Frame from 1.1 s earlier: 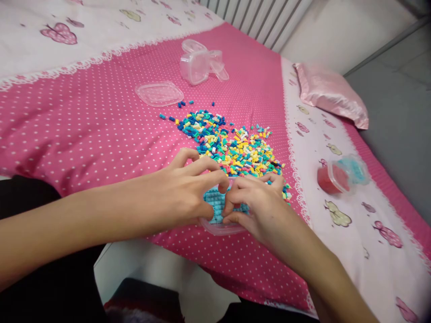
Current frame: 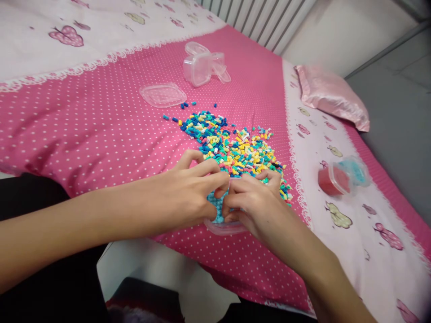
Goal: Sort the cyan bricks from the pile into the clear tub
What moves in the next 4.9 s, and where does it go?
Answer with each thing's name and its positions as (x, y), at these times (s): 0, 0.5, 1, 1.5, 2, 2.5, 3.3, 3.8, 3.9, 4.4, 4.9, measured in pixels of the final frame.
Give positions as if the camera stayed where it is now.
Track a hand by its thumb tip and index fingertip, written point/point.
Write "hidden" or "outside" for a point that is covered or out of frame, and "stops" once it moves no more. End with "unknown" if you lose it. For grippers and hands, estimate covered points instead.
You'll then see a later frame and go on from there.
left hand: (213, 211)/(210, 214) (213, 210)/(210, 214) (211, 215)/(203, 218) (200, 237)/(220, 200) (217, 162)/(221, 160) (209, 163)/(217, 153) (182, 133)/(194, 122) (184, 133)/(196, 119) (184, 132)/(196, 116) (199, 132)/(208, 122) (202, 139)/(208, 129)
right hand: (225, 202)/(226, 218) (228, 205)/(228, 221) (247, 199)/(244, 201) (273, 171)/(268, 160) (263, 180)/(265, 165) (282, 190)/(259, 172) (268, 189)/(268, 175) (263, 189)/(265, 176) stops

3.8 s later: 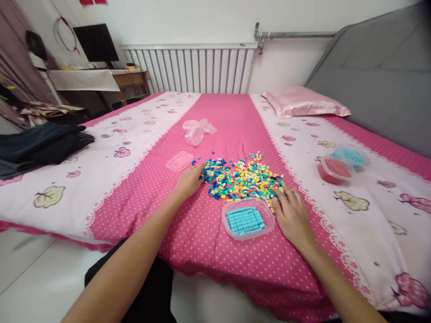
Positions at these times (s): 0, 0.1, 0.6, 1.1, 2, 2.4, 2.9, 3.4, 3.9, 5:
left hand: (203, 180)/(207, 168) (203, 179)/(207, 166) (212, 176)/(215, 166) (216, 179)/(217, 171) (214, 179)/(217, 172) (214, 179)/(215, 175) (211, 177)/(210, 174) (205, 172)/(206, 172) (203, 172)/(207, 170) (206, 179)/(208, 176)

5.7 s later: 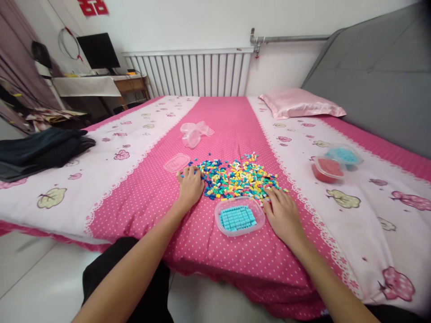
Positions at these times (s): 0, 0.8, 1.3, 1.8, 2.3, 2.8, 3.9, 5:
left hand: (202, 179)/(203, 177) (206, 177)/(209, 179) (202, 174)/(205, 173) (206, 178)/(211, 176) (215, 176)/(220, 172) (206, 176)/(206, 176) (198, 171)/(202, 168) (212, 179)/(213, 179)

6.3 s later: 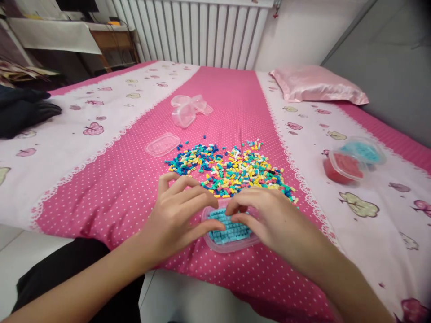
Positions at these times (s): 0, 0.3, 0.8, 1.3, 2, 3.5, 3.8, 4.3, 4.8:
left hand: (226, 222)/(217, 211) (220, 265)/(220, 241) (221, 255)/(221, 242) (223, 250)/(221, 249) (224, 243)/(220, 242) (221, 239)/(217, 243) (222, 237)/(220, 240) (222, 241)/(216, 244) (220, 237)/(221, 240)
right hand: (234, 216)/(227, 221) (245, 231)/(243, 240) (237, 226)/(243, 242) (243, 227)/(243, 239) (236, 222)/(230, 229) (227, 223)/(228, 240) (229, 226)/(228, 237) (226, 230)/(227, 235) (226, 230)/(228, 235)

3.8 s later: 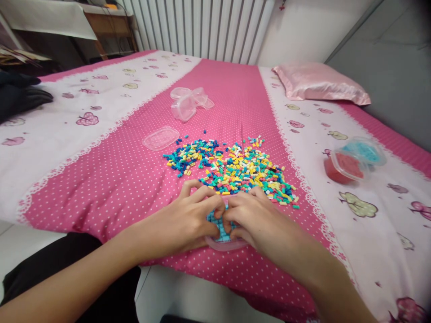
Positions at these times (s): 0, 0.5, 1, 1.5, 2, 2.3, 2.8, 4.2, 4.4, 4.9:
right hand: (228, 224)/(227, 235) (225, 227)/(226, 233) (225, 227)/(227, 233) (239, 230)/(234, 240) (242, 228)/(232, 236) (238, 230)/(229, 240) (221, 240)/(216, 217) (226, 244)/(219, 222) (225, 242)/(220, 221) unknown

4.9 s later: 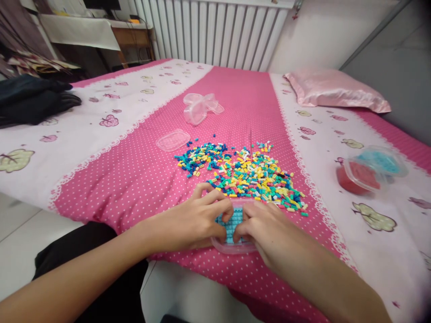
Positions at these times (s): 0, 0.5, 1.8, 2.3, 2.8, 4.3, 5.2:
left hand: (225, 236)/(223, 239) (225, 237)/(230, 240) (221, 237)/(223, 241) (220, 236)/(224, 239) (222, 245)/(226, 240) (221, 203)/(225, 205) (222, 204)/(223, 208)

